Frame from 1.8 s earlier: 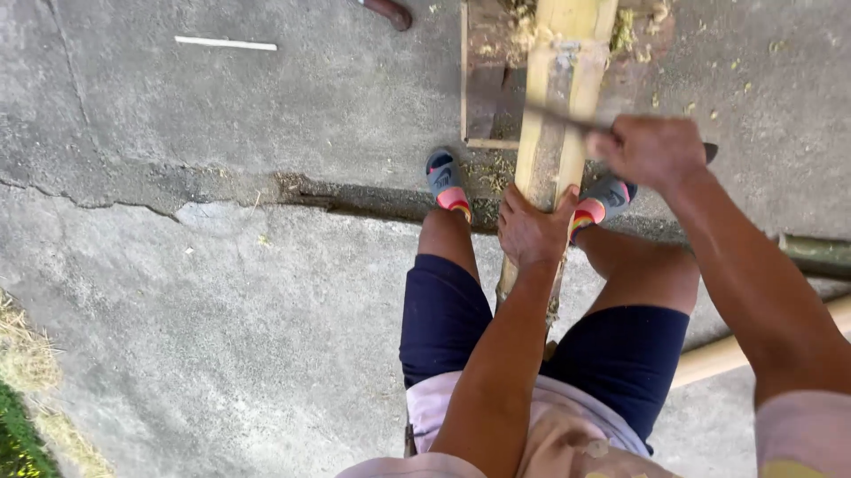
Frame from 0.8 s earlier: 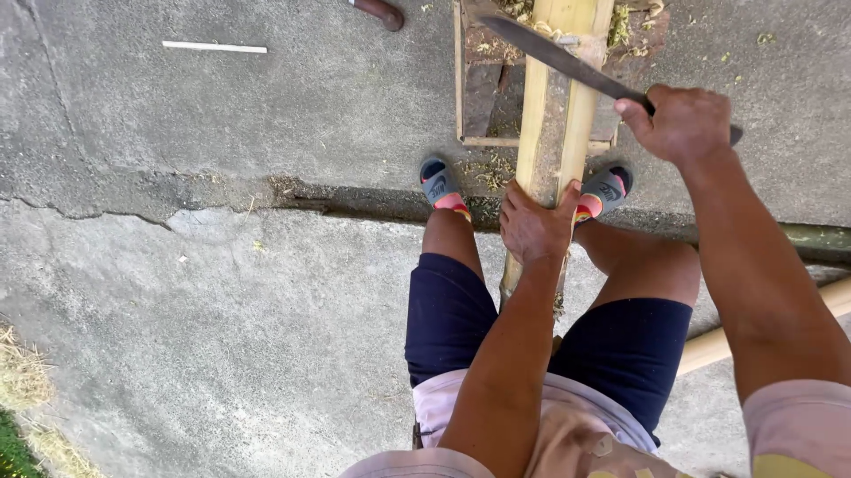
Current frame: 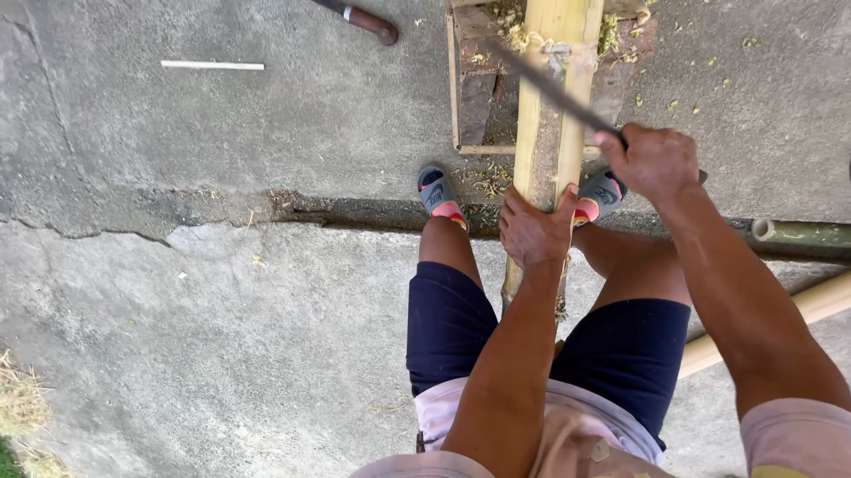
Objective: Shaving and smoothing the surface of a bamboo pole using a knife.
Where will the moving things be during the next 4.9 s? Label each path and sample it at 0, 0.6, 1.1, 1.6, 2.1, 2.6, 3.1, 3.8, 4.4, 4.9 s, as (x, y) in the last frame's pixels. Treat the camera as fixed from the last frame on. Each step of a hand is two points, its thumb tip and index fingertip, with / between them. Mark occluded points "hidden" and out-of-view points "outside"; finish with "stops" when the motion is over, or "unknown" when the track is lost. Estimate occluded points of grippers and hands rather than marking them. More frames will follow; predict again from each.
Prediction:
long machete with dark handle: (592, 119) (602, 102) (593, 137) (593, 157) (610, 124) (587, 152) (581, 110) (572, 45) (609, 25) (600, 39)
right hand: (598, 139)/(630, 153) (604, 138)/(638, 154) (594, 146)/(635, 157) (606, 155)/(648, 168) (629, 156)/(658, 156) (617, 176)/(646, 179) (628, 40)/(633, 49) (624, 42)/(631, 45) (632, 38)/(640, 48) (598, 64)/(622, 81)

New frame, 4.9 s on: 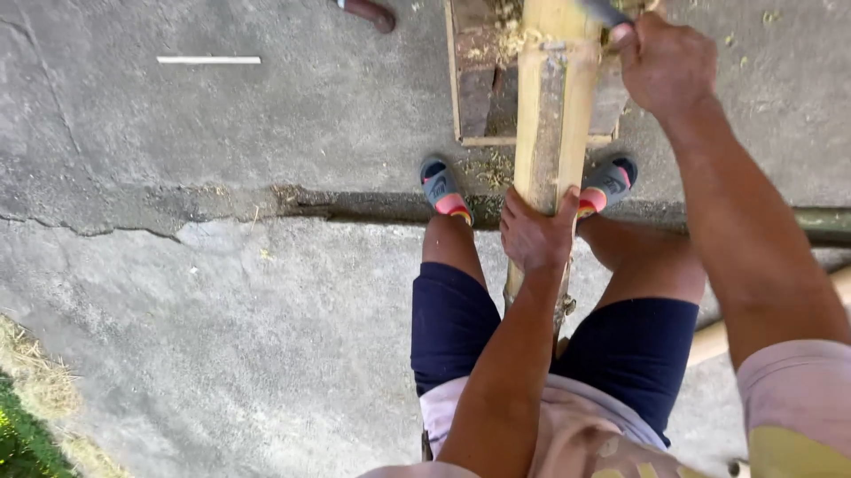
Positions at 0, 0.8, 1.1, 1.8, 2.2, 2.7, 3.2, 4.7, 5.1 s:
long machete with dark handle: (609, 13) (598, 20) (615, 21) (582, 43) (619, 11) (598, 30) (573, 68) (556, 61) (569, 108)
right hand: (607, 42)/(634, 59) (596, 60)/(619, 74) (608, 43)/(629, 60) (617, 49)/(627, 72) (622, 47)/(650, 60) (617, 74)/(646, 85) (599, 78)/(623, 95) (581, 88)/(601, 104) (580, 134)/(620, 130)

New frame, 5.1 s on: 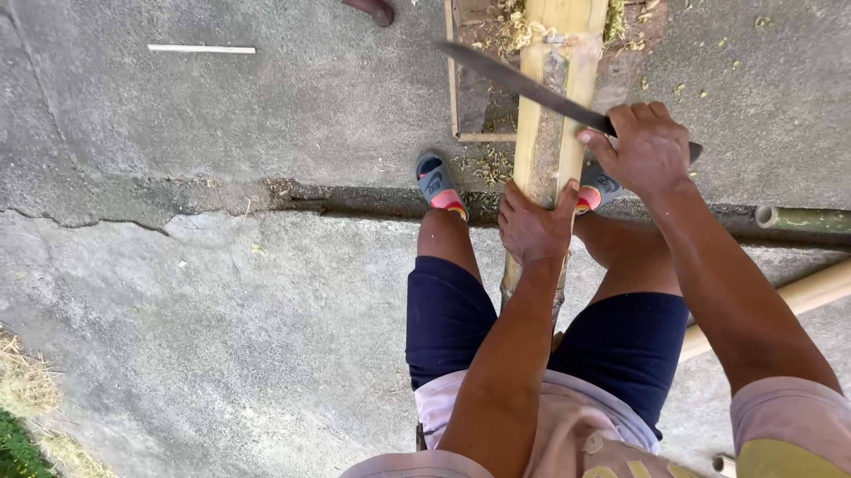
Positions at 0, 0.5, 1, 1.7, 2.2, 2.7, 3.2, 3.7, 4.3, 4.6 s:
long machete with dark handle: (569, 108) (601, 89) (615, 78) (567, 94) (575, 109) (579, 81) (572, 111) (612, 42) (598, 38) (588, 45)
left hand: (579, 186)/(506, 182) (582, 186)/(507, 183) (549, 179)/(507, 181) stops
right hand: (579, 133)/(618, 130) (614, 117)/(644, 133) (618, 109)/(644, 129) (581, 116)/(612, 112) (585, 126)/(620, 118) (599, 110)/(628, 117) (583, 128)/(627, 122) (614, 54)/(612, 76) (613, 48)/(615, 76) (604, 58)/(604, 75)

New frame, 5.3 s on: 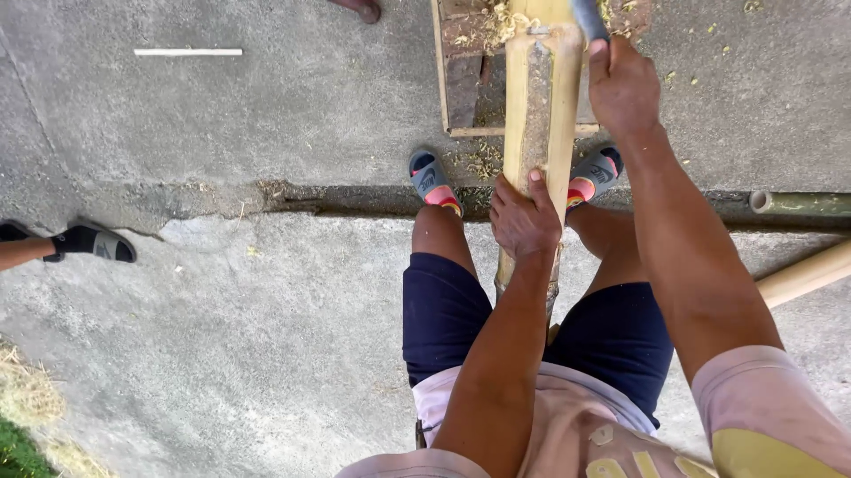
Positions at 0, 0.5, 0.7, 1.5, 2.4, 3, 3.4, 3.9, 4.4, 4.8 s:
long machete with dark handle: (590, 23) (565, 41) (577, 30) (553, 101) (574, 68) (578, 88) (662, 7) (572, 24) outside (560, 26)
thick shaved bamboo pole: (540, 138) (540, 136) (542, 137) (539, 137) (538, 137) (540, 136) (547, 140) (552, 126) stops
left hand: (536, 171)/(496, 174) (535, 170)/(495, 173) (535, 170)/(496, 173) (536, 171)/(496, 174) (535, 170)/(495, 174) (537, 170)/(495, 173) (582, 133)/(504, 132) (594, 127)/(512, 124) stops
right hand: (586, 46)/(594, 71) (580, 63)/(594, 84) (589, 49)/(592, 73) (566, 116)/(593, 111) (584, 103)/(625, 114) (601, 86)/(638, 106) (657, 27)/(684, 26) (612, 29)/(637, 51) (612, 7)/(625, 26) (602, 30)/(618, 47)

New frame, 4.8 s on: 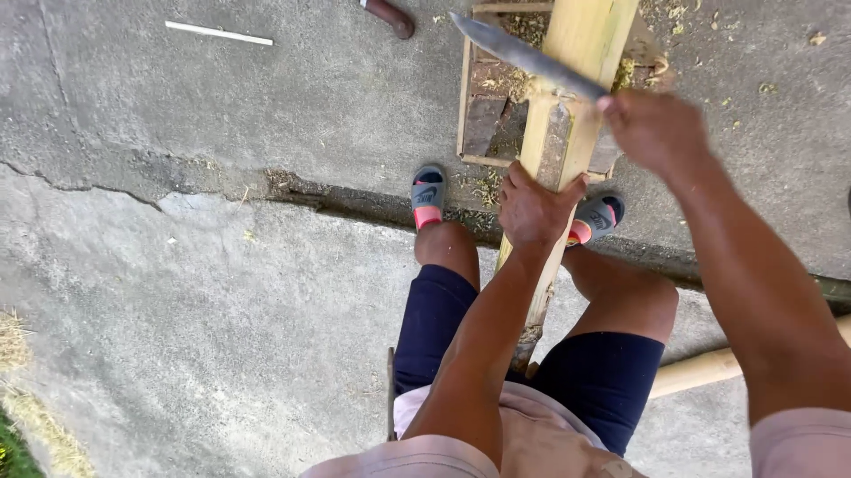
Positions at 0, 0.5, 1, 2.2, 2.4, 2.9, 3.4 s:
long machete with dark handle: (572, 81) (583, 72) (618, 47) (594, 69) (608, 60) (567, 98) (604, 64)
right hand: (608, 94)/(623, 110) (615, 86)/(630, 116) (610, 83)/(624, 115) (609, 97)/(620, 125) (610, 86)/(628, 115) (595, 110)/(615, 131) (613, 97)/(622, 123)

